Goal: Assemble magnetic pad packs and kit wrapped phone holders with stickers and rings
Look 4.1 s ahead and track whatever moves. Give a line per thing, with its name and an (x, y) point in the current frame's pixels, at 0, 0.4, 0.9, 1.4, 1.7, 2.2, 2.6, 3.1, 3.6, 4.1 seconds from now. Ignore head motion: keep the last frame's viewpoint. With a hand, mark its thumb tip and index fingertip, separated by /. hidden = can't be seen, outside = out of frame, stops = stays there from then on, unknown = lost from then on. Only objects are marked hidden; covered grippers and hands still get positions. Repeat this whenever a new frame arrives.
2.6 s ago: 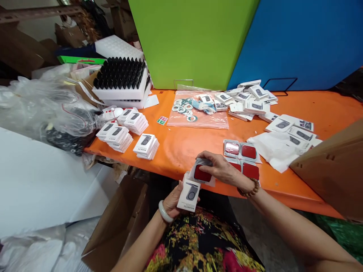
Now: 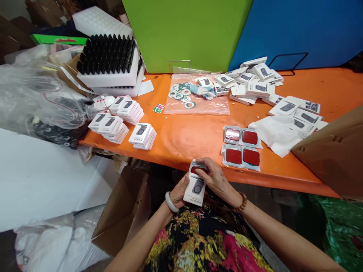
white phone holder box: (196, 188) (196, 198) (197, 198) (201, 200) (199, 199) (197, 200) (196, 199) (195, 200) (196, 203) (196, 207)
left hand: (189, 175)/(200, 172) (194, 191)/(192, 178) (193, 195)/(190, 182) (200, 198)/(197, 182) (198, 198)/(196, 183) (195, 195)/(195, 192) (192, 187)/(195, 192) (191, 185)/(187, 183) (191, 189)/(190, 189) (193, 196)/(191, 195)
right hand: (197, 169)/(196, 163) (197, 189)/(191, 182) (205, 184)/(208, 179) (204, 182)/(207, 186) (200, 187)/(199, 190) (198, 194)/(197, 191) (199, 190)/(195, 191) (197, 186)/(197, 182) (198, 189)/(199, 192) (197, 198)/(196, 196)

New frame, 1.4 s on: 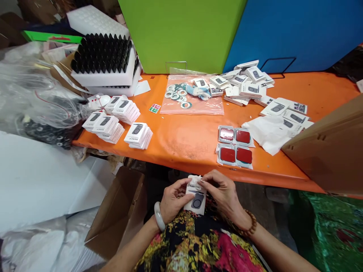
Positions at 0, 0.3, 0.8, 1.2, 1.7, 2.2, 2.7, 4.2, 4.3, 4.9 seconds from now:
white phone holder box: (196, 198) (195, 198) (193, 198) (191, 197) (191, 198) (192, 201) (191, 205) (161, 142) (159, 145) (159, 145)
white phone holder box: (276, 108) (276, 108) (276, 108) (276, 108) (276, 108) (276, 108) (276, 108) (277, 80) (266, 91) (191, 164)
left hand: (195, 196)/(192, 180) (193, 196)/(192, 181) (190, 193)/(191, 190) (188, 185)/(190, 191) (186, 183)/(183, 182) (187, 187)/(186, 187) (188, 194)/(187, 193) (171, 139)/(168, 136) (179, 140)/(173, 134) (191, 155)/(199, 165)
right hand: (199, 180)/(202, 184) (195, 185)/(195, 188) (193, 192)/(193, 190) (194, 188)/(191, 189) (192, 185)/(193, 181) (193, 187)/(194, 190) (192, 196)/(192, 195) (274, 84)/(278, 81) unknown

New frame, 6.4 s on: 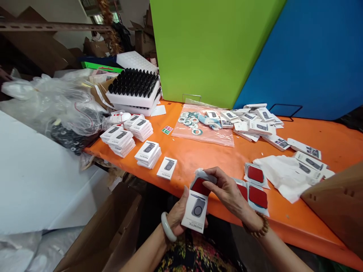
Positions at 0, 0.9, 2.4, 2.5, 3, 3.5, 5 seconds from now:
white phone holder box: (196, 210) (200, 235) (198, 245) (198, 246) (197, 245) (195, 249) (171, 161)
white phone holder box: (311, 162) (311, 162) (311, 162) (311, 162) (311, 162) (311, 162) (293, 151)
left hand: (185, 184)/(206, 200) (199, 217)/(206, 218) (195, 224)/(191, 219) (195, 227)/(192, 225) (192, 222)/(193, 224) (192, 235)/(191, 231) (172, 167)/(173, 157)
right hand: (204, 180)/(203, 175) (201, 218)/(198, 211) (200, 225)/(200, 224) (201, 228)/(199, 231) (199, 223)/(199, 228) (196, 240)/(193, 234) (268, 140)/(282, 141)

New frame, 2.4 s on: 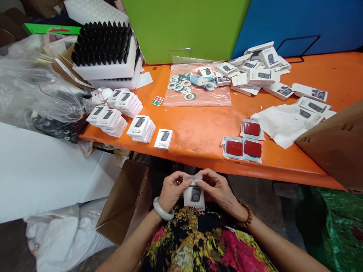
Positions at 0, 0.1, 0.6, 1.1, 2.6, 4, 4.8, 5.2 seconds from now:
white phone holder box: (195, 194) (195, 195) (194, 194) (194, 197) (164, 134) stops
white phone holder box: (314, 106) (314, 106) (314, 106) (314, 106) (294, 99) (189, 153) (193, 159) (189, 163)
red pad in clear wrapper: (252, 129) (252, 129) (252, 129) (252, 129) (252, 129) (252, 129) (238, 124) (242, 125)
left hand: (193, 180)/(189, 177) (193, 182)/(190, 182) (190, 179)/(191, 180) (191, 189)/(190, 186) (167, 137)/(166, 128) (194, 149)/(195, 147) (190, 149)/(200, 154) (182, 151)/(198, 160)
right hand: (197, 180)/(197, 179) (197, 182)/(196, 185) (195, 179)/(196, 183) (194, 191)/(192, 187) (267, 91)/(283, 90) (245, 110)/(241, 111) (234, 128)/(231, 115) (235, 122)/(236, 116)

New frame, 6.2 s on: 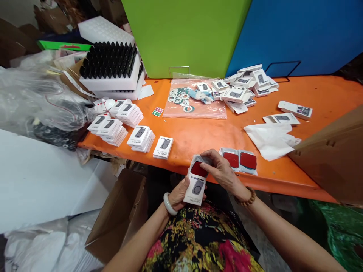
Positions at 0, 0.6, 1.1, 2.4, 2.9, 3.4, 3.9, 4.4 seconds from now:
white phone holder box: (196, 188) (196, 199) (191, 205) (191, 204) (190, 209) (189, 210) (187, 176) (165, 142)
red pad in clear wrapper: (199, 168) (199, 181) hidden hidden hidden hidden hidden hidden
left hand: (187, 175)/(203, 181) (193, 191)/(202, 186) (189, 199)/(185, 182) (187, 190)/(184, 188) (188, 197)/(187, 196) (186, 195)/(186, 199) (191, 181)/(187, 164) (168, 143)/(165, 134)
right hand: (201, 163)/(202, 158) (199, 178)/(199, 174) (190, 200)/(188, 195) (194, 192)/(198, 188) (193, 197)/(192, 198) (191, 196)/(190, 199) (191, 171)/(190, 170) (235, 113)/(236, 104)

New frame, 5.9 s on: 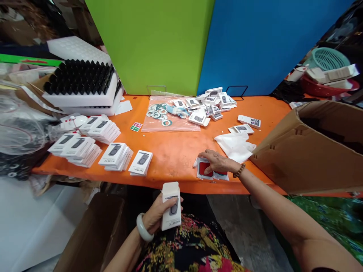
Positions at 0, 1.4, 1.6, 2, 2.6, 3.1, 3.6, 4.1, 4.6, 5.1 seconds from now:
white phone holder box: (171, 207) (174, 215) (174, 219) (175, 225) (174, 224) (175, 224) (175, 227) (176, 228) (173, 227) (157, 172)
red pad in clear wrapper: (205, 168) (176, 185) (176, 194) (173, 205) hidden hidden hidden hidden hidden hidden
left hand: (179, 198)/(179, 197) (178, 210)/(186, 202) (175, 218)/(187, 211) (178, 230)/(185, 212) (171, 220)/(167, 202) (169, 215)/(172, 208) (172, 210)/(169, 204) (172, 212)/(170, 210) (172, 214)/(170, 214) (162, 174)/(158, 157)
right hand: (206, 171)/(199, 159) (178, 179)/(179, 169) (177, 189)/(176, 179) (173, 205)/(167, 199) (173, 218)/(169, 215) (179, 216)/(179, 211) (177, 209)/(178, 207) (176, 211)/(178, 212) (175, 215)/(173, 215) (186, 156)/(185, 148)

